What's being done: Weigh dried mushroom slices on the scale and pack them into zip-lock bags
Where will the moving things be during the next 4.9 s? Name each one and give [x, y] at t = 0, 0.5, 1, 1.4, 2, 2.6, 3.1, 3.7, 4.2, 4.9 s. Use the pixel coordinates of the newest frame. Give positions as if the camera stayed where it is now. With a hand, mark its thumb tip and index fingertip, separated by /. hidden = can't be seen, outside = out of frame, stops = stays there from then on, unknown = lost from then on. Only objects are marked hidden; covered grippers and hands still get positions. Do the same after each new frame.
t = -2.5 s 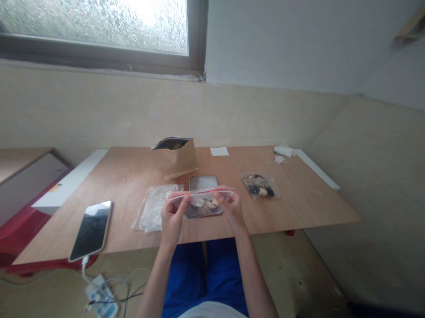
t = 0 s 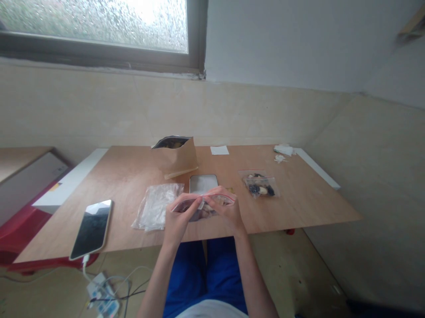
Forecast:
filled zip-lock bag: [203, 208] [203, 207] [200, 206] [201, 208] [219, 212] [268, 202] stops
brown paper pouch with red label: [176, 156] [176, 156] [176, 156] [176, 156] [176, 156] [176, 156] [178, 157] [183, 172] [183, 174] [183, 176]
small brown mushroom slice: hidden [230, 190] [230, 190] [230, 190] [230, 190] [230, 190] [228, 190] [206, 186] [209, 184] [209, 184]
left hand: [202, 200]/[202, 199] [202, 198]/[200, 197] [196, 196]/[198, 198] [190, 194]/[197, 199] unknown
right hand: [207, 197]/[205, 198] [205, 196]/[204, 196] [205, 194]/[204, 197] [212, 192]/[208, 199] [248, 190]/[231, 207] [284, 184]/[282, 189] [230, 195]/[224, 189] [209, 188]/[207, 188] [183, 196]/[176, 190] [176, 185]/[174, 182]

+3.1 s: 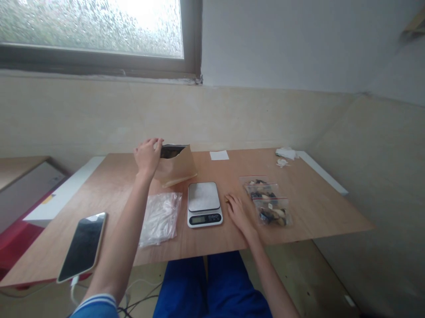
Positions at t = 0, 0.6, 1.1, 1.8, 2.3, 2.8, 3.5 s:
brown paper pouch with red label: [175, 165] [180, 181] [180, 184] [181, 185] [180, 184] [177, 185] [176, 185]
small brown mushroom slice: [228, 200] [205, 196] [207, 196] [207, 196] [207, 196] [207, 196] hidden
left hand: [162, 140]/[163, 141] [174, 184]/[175, 181] [176, 202]/[179, 192] [182, 204]/[183, 196] [180, 202]/[181, 194] [169, 194]/[169, 188] [164, 193]/[164, 188]
right hand: [231, 204]/[224, 197] [209, 196]/[207, 196] [180, 208]/[173, 201] [173, 195]/[171, 191] [181, 201]/[174, 195] [198, 206]/[195, 200] [200, 199]/[198, 191]

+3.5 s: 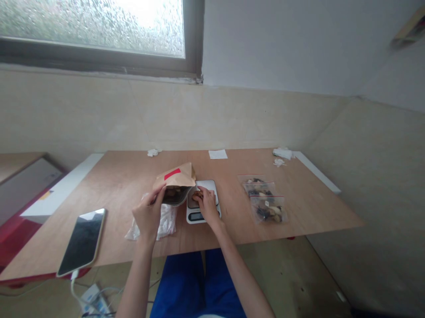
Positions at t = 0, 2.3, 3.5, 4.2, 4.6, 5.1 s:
round brown mushroom slice: hidden hidden hidden hidden [201, 223] [202, 213]
left hand: [164, 189]/[163, 185] [171, 198]/[172, 192] [167, 184]/[166, 181] stops
right hand: [198, 196]/[197, 189] [169, 196]/[163, 187] [201, 201]/[203, 190] [204, 191]/[198, 183] [207, 178]/[206, 176] [190, 245]/[185, 234]

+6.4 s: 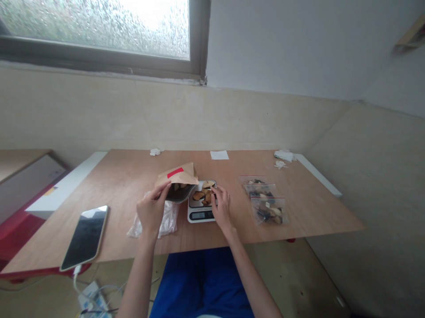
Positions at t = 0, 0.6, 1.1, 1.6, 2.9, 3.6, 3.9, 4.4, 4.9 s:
left hand: [169, 186]/[168, 182] [171, 187]/[170, 183] [171, 194]/[172, 189] [173, 195]/[175, 190] [165, 185]/[165, 182] [165, 192]/[165, 187] [165, 195]/[166, 190] [168, 196]/[169, 191] [167, 191]/[168, 186]
right hand: [213, 196]/[210, 189] [211, 200]/[203, 194] [172, 191]/[166, 188] unknown

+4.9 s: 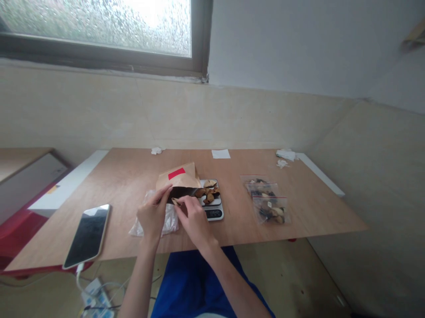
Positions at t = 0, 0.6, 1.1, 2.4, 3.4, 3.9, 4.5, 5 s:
brown paper pouch with red label: [179, 181] [179, 180] [178, 178] [174, 162] stops
empty clear zip-lock bag: hidden hidden hidden [165, 205] [172, 194] [163, 198] [160, 204] [161, 202]
pale mushroom slice: [176, 202] [194, 202] stops
left hand: [168, 190]/[169, 185] [169, 185]/[168, 180] [170, 175]/[170, 172] [175, 209]/[172, 203] [178, 209]/[175, 209] [150, 206]/[147, 209] stops
right hand: [178, 205]/[176, 203] [217, 204]/[212, 204] [226, 214]/[219, 208] [220, 222]/[211, 219] [182, 203]/[182, 202] [194, 203]/[191, 200] [196, 206]/[189, 203] [197, 206]/[191, 204]

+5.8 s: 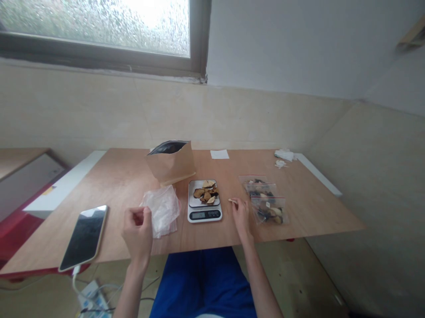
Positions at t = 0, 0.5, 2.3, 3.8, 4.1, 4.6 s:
brown paper pouch with red label: [173, 163] [173, 163] [179, 184] stops
empty clear zip-lock bag: [161, 205] [145, 212] stops
left hand: [147, 208]/[145, 212] [159, 202]/[153, 202] [173, 200]/[174, 199] [176, 196]/[177, 196] stops
right hand: [234, 201]/[229, 200] [233, 205]/[228, 202] [171, 187]/[169, 181] [184, 199]/[186, 200] [186, 201]/[191, 199] [189, 202]/[185, 200]

